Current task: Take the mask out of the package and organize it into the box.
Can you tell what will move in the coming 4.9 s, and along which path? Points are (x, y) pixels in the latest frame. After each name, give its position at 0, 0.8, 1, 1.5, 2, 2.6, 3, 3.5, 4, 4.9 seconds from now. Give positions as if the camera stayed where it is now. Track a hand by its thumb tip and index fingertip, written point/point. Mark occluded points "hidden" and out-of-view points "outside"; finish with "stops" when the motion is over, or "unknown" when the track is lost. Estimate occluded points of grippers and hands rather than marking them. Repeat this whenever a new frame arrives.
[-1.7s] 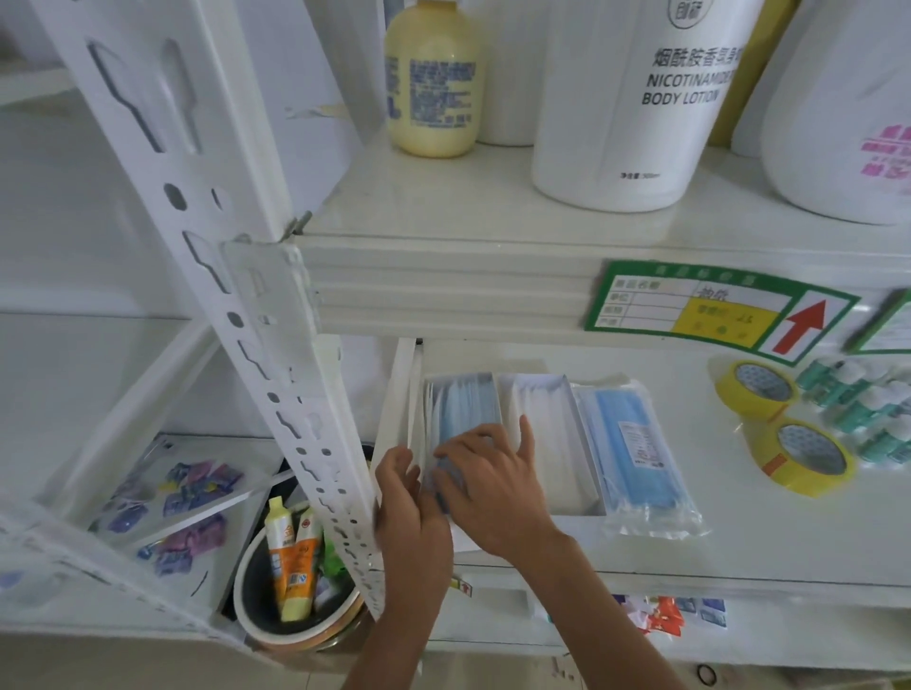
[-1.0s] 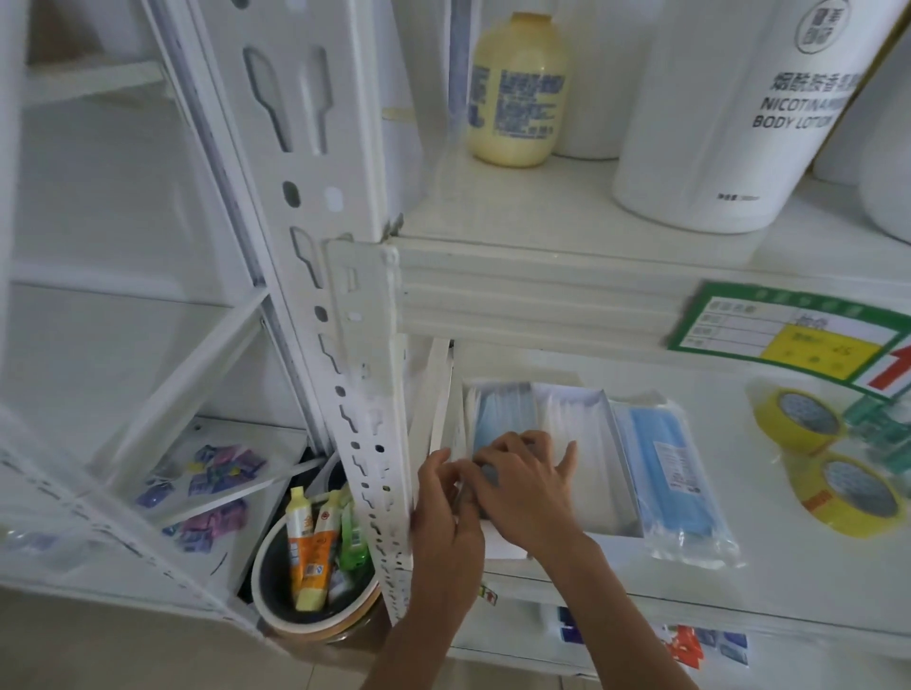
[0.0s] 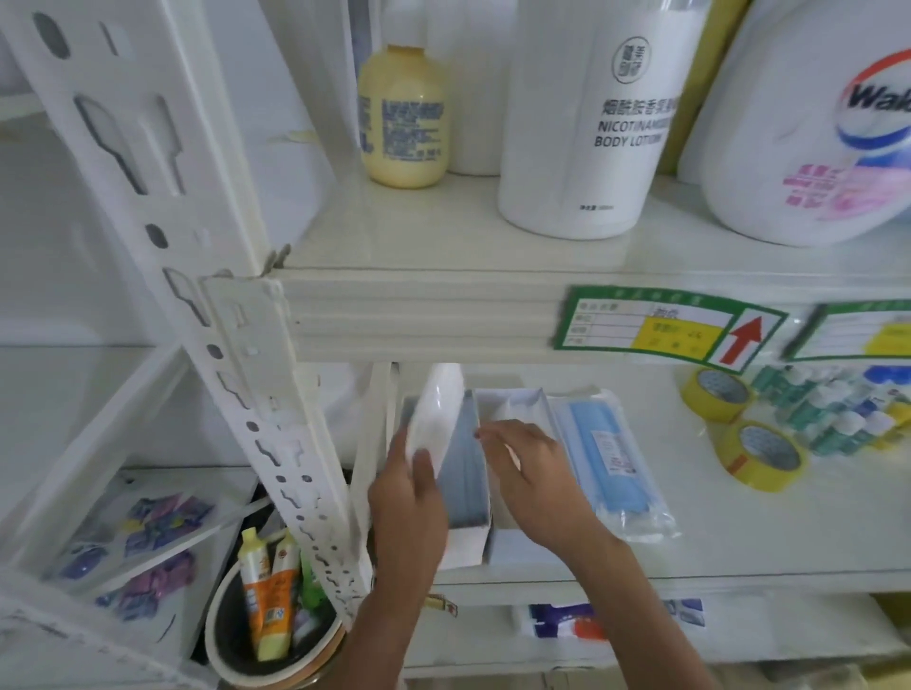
small stack of white masks: (434, 420) (515, 408) (520, 411) (508, 421) (498, 419) (535, 418) (533, 421) (523, 424) hidden hidden
left hand: (419, 453)/(415, 426) (521, 450)/(514, 408) (523, 451)/(501, 404) (506, 470)/(496, 409) (494, 472)/(485, 416) (523, 445)/(508, 394) (555, 469)/(516, 394) (535, 482)/(534, 434) (527, 486)/(526, 466) (529, 470)/(512, 475)
right hand: (490, 440)/(475, 449) (519, 496)/(528, 458) (520, 496)/(522, 452) (505, 463)/(544, 412) (512, 458)/(536, 475) (545, 445)/(577, 461) (557, 446)/(572, 455) (552, 471)/(554, 439) (552, 464)/(552, 439) (555, 478)/(531, 469)

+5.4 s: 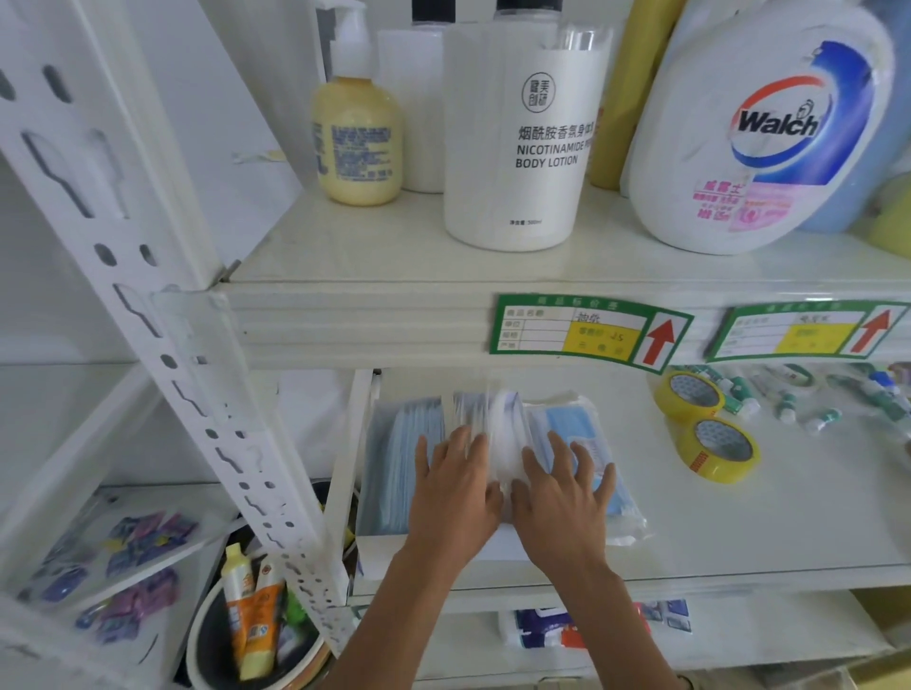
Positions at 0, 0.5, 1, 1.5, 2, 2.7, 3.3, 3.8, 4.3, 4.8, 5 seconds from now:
left hand: (492, 476)/(486, 447) (484, 490)/(489, 473) (490, 483)/(496, 442) (486, 490)/(496, 456) (490, 493)/(495, 463) (487, 493)/(485, 449) (493, 499)/(492, 466) (437, 481)/(424, 449) (441, 483)/(445, 461) (437, 484)/(443, 468) (429, 487)/(437, 471)
right hand: (519, 483)/(526, 462) (499, 487)/(516, 492) (507, 460)/(517, 465) (506, 476)/(508, 445) (513, 456)/(509, 434) (495, 458)/(512, 415) (491, 470)/(489, 423) (513, 467)/(522, 436) (476, 485)/(479, 465) (481, 490)/(486, 481) (493, 480)/(490, 472)

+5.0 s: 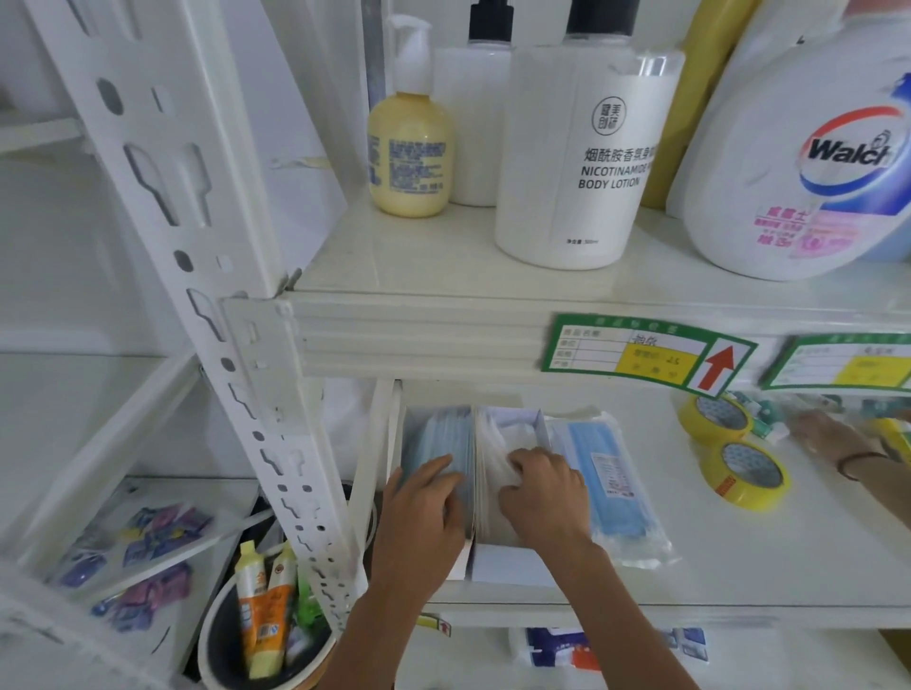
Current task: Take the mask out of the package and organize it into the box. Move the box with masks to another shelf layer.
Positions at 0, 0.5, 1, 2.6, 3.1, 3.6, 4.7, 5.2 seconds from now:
white box of blue masks: (436, 481) (436, 481) (435, 487) outside hidden hidden hidden hidden
pale lavender box of white masks: (512, 492) (512, 492) (517, 491) hidden outside hidden hidden hidden
left hand: (452, 496)/(460, 481) (435, 478)/(408, 439) (431, 504)/(409, 475) outside unknown
right hand: (516, 493)/(514, 485) (552, 478)/(563, 444) (523, 526)/(540, 493) unknown

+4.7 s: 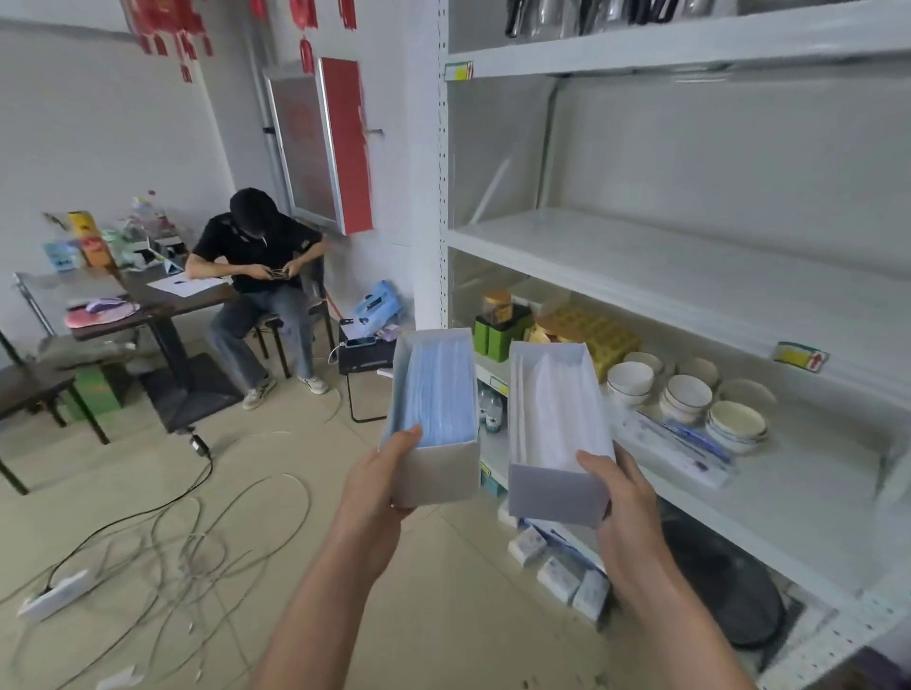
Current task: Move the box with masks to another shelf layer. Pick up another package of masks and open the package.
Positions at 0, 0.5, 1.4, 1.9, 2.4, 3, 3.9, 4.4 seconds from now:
white box of blue masks: (436, 413) (431, 299) (445, 188) (489, 197) (482, 191) (466, 180) hidden hidden
pale lavender box of white masks: (558, 430) (484, 281) (471, 193) (499, 186) (488, 179) (486, 182) hidden hidden
left hand: (423, 430)/(422, 430) (419, 304)/(418, 313) (430, 193)/(437, 198) (478, 185)/(482, 198) (471, 178)/(480, 196) (510, 191)/(518, 180) (630, 659)/outside unknown
right hand: (578, 455)/(580, 430) (501, 308)/(510, 302) (510, 212)/(508, 218) (522, 192)/(544, 208) (496, 210)/(514, 208) (532, 242)/(565, 242) outside unknown

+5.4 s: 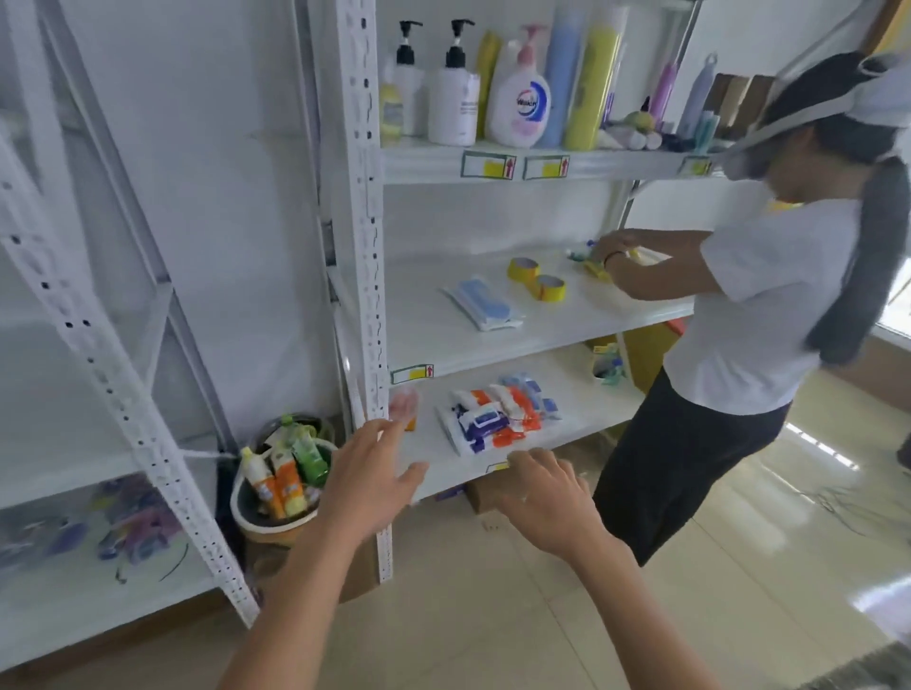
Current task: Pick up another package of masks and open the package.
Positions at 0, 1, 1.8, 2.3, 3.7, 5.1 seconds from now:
clear packet of blue masks: (483, 302) (483, 302) (503, 302) (473, 301) outside hidden
white mask packet with blue and green stripe: hidden hidden (479, 303) (443, 303) hidden hidden
left hand: (422, 457)/(407, 407) (465, 317)/(455, 307) (488, 318)/(483, 321) (456, 314)/(447, 313) unknown
right hand: (495, 490)/(508, 452) (488, 300)/(516, 299) (508, 314)/(513, 318) (481, 319)/(476, 318) outside unknown

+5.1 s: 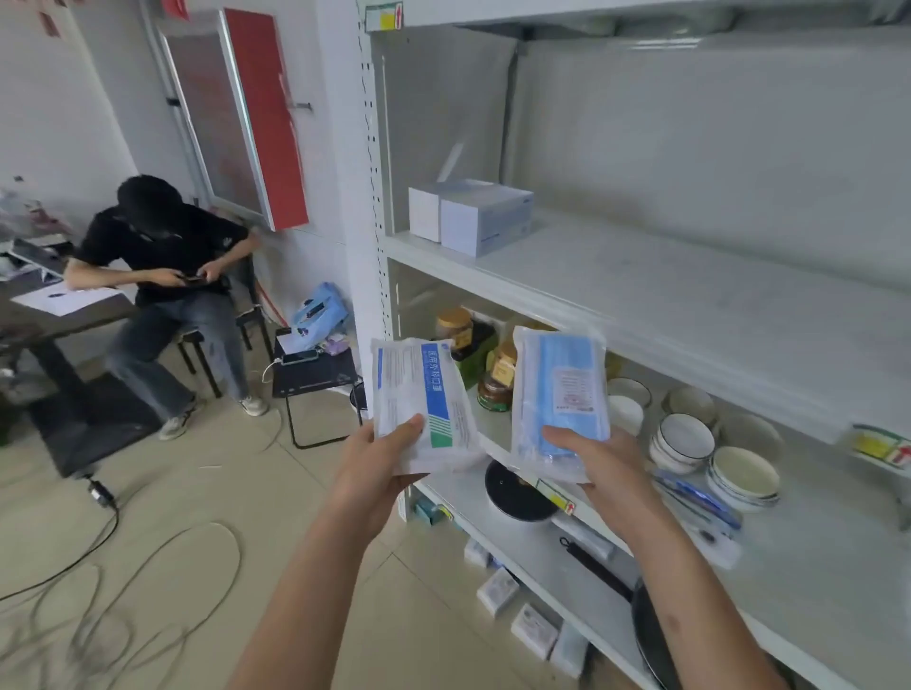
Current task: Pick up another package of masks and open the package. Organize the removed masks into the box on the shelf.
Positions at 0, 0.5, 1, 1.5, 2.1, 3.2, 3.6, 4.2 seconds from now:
clear packet of blue masks: (561, 401) (495, 281) (516, 234) (491, 216) (491, 216) hidden hidden hidden
white mask packet with blue and green stripe: (423, 401) (356, 291) (418, 206) (532, 219) (510, 225) (489, 202) stops
left hand: (424, 421)/(416, 412) (348, 296)/(351, 294) (404, 211)/(412, 210) (518, 217)/(527, 216) (462, 212)/(485, 194) (468, 166)/(479, 171) (492, 196)/(472, 193) (490, 209)/(486, 200)
right hand: (541, 433)/(559, 410) (477, 299)/(496, 292) (523, 228)/(527, 236) (573, 215)/(557, 232) (542, 248)/(544, 253) (502, 187)/(517, 192) (515, 225)/(521, 219) (512, 223)/(522, 224)

